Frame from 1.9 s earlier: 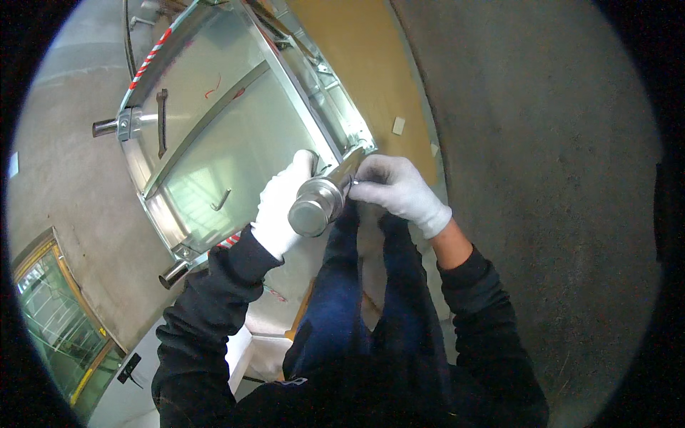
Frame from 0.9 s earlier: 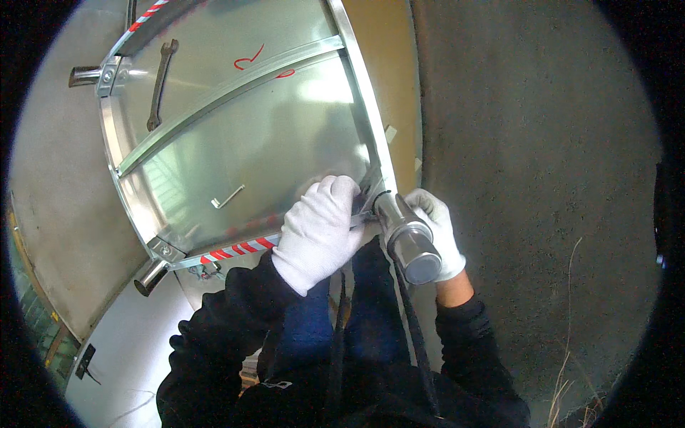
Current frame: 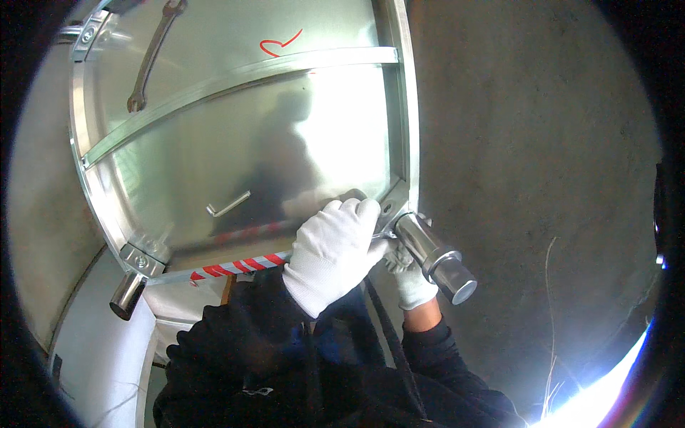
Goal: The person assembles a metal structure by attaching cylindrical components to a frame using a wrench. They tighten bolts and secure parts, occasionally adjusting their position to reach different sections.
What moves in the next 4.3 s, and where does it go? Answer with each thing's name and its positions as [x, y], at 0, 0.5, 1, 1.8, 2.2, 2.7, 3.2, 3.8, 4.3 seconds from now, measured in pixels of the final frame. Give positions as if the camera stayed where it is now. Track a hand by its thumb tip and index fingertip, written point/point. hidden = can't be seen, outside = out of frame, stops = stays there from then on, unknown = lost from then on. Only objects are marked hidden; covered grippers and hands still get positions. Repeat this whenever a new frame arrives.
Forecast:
steel shelf tray with red-striped edge: [244, 123] [248, 117] [274, 112] [283, 109] [302, 115] [286, 103] [309, 117] [294, 111] [269, 113]
left hand: [375, 242]/[367, 220] [385, 241]/[367, 220] [353, 224]/[344, 217] [311, 208]/[312, 196] [321, 219]/[317, 191] [319, 219]/[320, 191] [351, 240]/[334, 186] [346, 240]/[346, 202] [369, 230]/[365, 205]
right hand: [390, 245]/[404, 224] [408, 223]/[399, 225] [431, 196]/[402, 180] [385, 180]/[373, 158] [401, 171]/[381, 158] [398, 169]/[379, 150] [406, 219]/[389, 204] [386, 226]/[393, 216] [395, 224]/[393, 218]

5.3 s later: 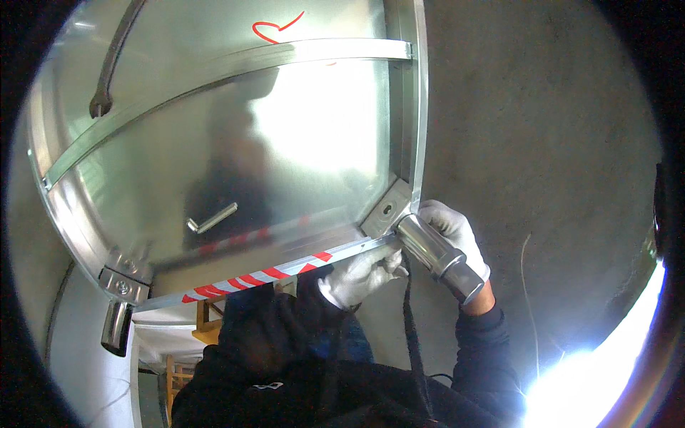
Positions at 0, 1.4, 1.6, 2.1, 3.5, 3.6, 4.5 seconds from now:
steel shelf tray with red-striped edge: [230, 118] [254, 135] [250, 137] [245, 136] [247, 136] [248, 131] [228, 111]
left hand: [392, 244]/[401, 245] [418, 232]/[429, 213] [413, 227]/[422, 211] [426, 227]/[432, 213] [392, 296]/[388, 276] [373, 263]/[372, 236] [357, 238]/[363, 222]
right hand: [414, 236]/[414, 223] [390, 171]/[386, 167] [386, 180]/[385, 172] [390, 178]/[381, 178] [409, 242]/[406, 226] [408, 239]/[407, 226] [400, 232]/[402, 220]

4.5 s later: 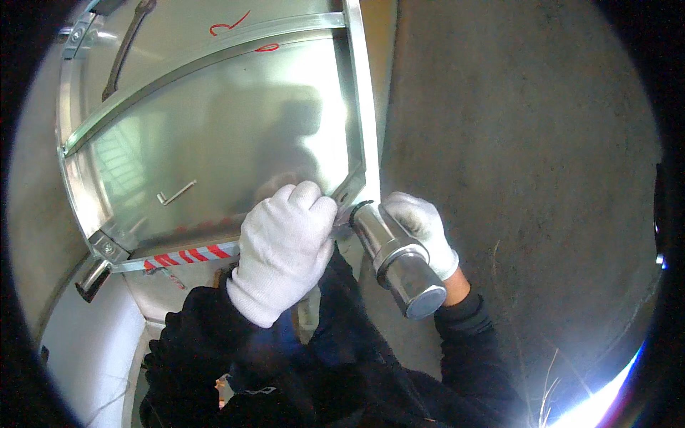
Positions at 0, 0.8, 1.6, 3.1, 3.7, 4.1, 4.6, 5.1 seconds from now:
steel shelf tray with red-striped edge: [214, 107] [200, 100] [200, 107] [208, 102] [206, 77] [217, 84] [211, 98] [215, 103]
left hand: [323, 232]/[328, 214] [343, 227]/[327, 200] [359, 207]/[376, 217] [321, 218]/[320, 160] [297, 231]/[276, 170] [314, 237]/[262, 179] [318, 248]/[260, 200] [268, 127]/[265, 115]
right hand: [379, 233]/[384, 221] [427, 229]/[393, 207] [412, 209]/[386, 207] [358, 220]/[343, 190] [325, 231]/[322, 229] [325, 225]/[324, 223] [332, 222]/[328, 222] [333, 228]/[331, 225]

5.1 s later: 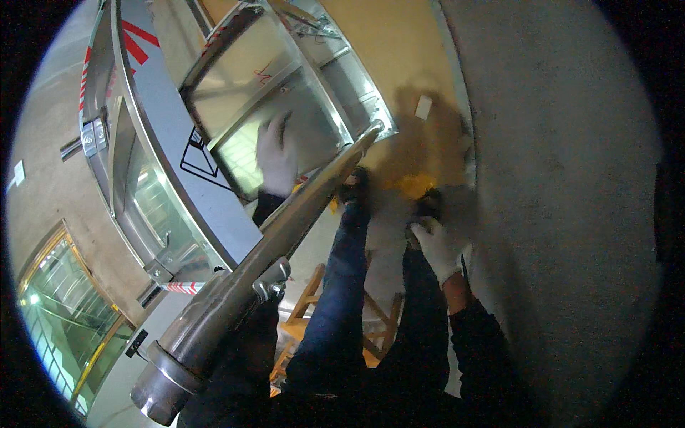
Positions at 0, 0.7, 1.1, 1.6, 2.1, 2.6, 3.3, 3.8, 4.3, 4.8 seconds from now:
steel shelf tray with red-striped edge: [139, 177] [139, 177] [139, 177] [148, 172] [143, 181] [158, 172] [170, 170] [179, 174] [176, 160] [171, 159]
left hand: [284, 134]/[280, 122] [292, 123]/[289, 119] [304, 246]/[306, 227] [235, 265]/[293, 239] [261, 272]/[304, 238] [291, 281]/[307, 245] [282, 269]/[325, 242] [248, 345]/[220, 308] [269, 273]/[254, 261] [263, 279]/[256, 264]
right hand: [413, 226]/[415, 220] [410, 226]/[410, 218] [351, 272]/[348, 240] [331, 272]/[338, 247] [357, 272]/[363, 260] [358, 288]/[371, 277] [220, 277]/[292, 253] [301, 298]/[348, 229] [281, 275]/[306, 243] [287, 273]/[294, 238]

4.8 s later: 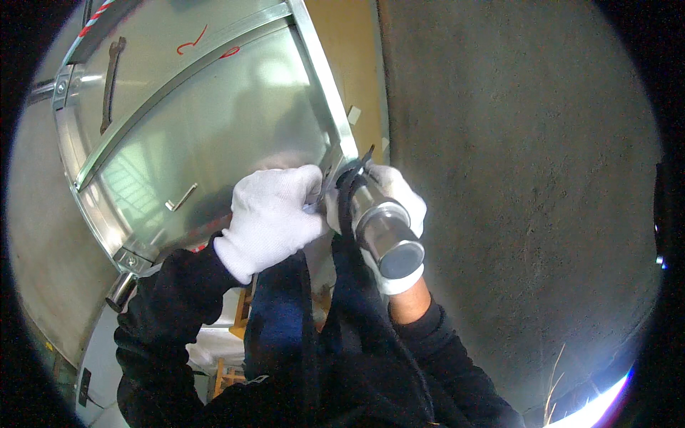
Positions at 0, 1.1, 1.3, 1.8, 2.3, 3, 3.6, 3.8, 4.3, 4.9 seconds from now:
steel shelf tray with red-striped edge: [195, 116] [190, 107] [185, 106] [176, 101] [172, 101] [187, 106] [191, 116] [193, 116] [199, 114] [200, 115]
small steel bolt: hidden [346, 184] [332, 181] [313, 175] [310, 172] hidden hidden hidden hidden hidden
left hand: [322, 210]/[310, 201] [319, 212]/[304, 166] [308, 212]/[299, 165] [284, 212]/[274, 171] [286, 209]/[276, 168] [325, 204]/[317, 179] [340, 221]/[330, 196] [342, 222]/[333, 194] [346, 204]/[325, 198] [345, 224]/[325, 210]
right hand: [352, 196]/[363, 168] [365, 197]/[361, 182] [361, 199]/[358, 185] [359, 194]/[360, 180] [352, 194]/[353, 184] [370, 201]/[376, 191] [388, 209]/[396, 205] [392, 213]/[400, 209] [403, 189]/[392, 205] [371, 179]/[378, 209]

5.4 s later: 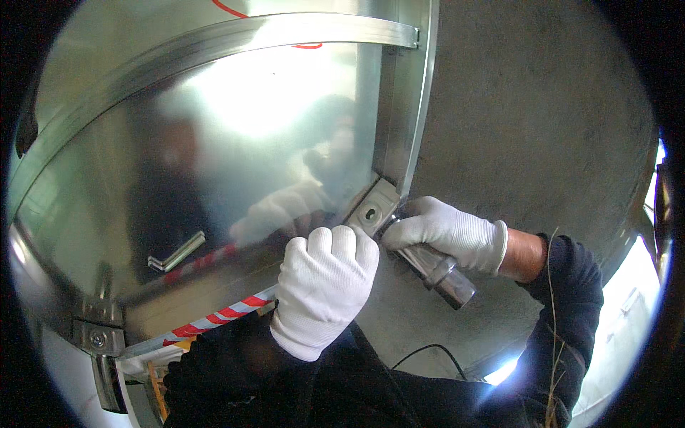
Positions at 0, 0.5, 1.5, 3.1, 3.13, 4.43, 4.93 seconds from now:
steel shelf tray with red-striped edge: [219, 123] [200, 106] [188, 105] [256, 97] [252, 93] [225, 101] [193, 104]
left hand: [349, 254]/[348, 239] [364, 251]/[354, 244] [359, 246]/[347, 245] [313, 236]/[300, 202] [309, 236]/[296, 202] [354, 231]/[319, 206] [335, 207]/[341, 182]
right hand: [386, 239]/[393, 254] [391, 236]/[393, 245] [388, 227]/[381, 232] [379, 219]/[340, 165] [378, 219]/[338, 167] [352, 213]/[342, 168] [345, 201]/[341, 162]

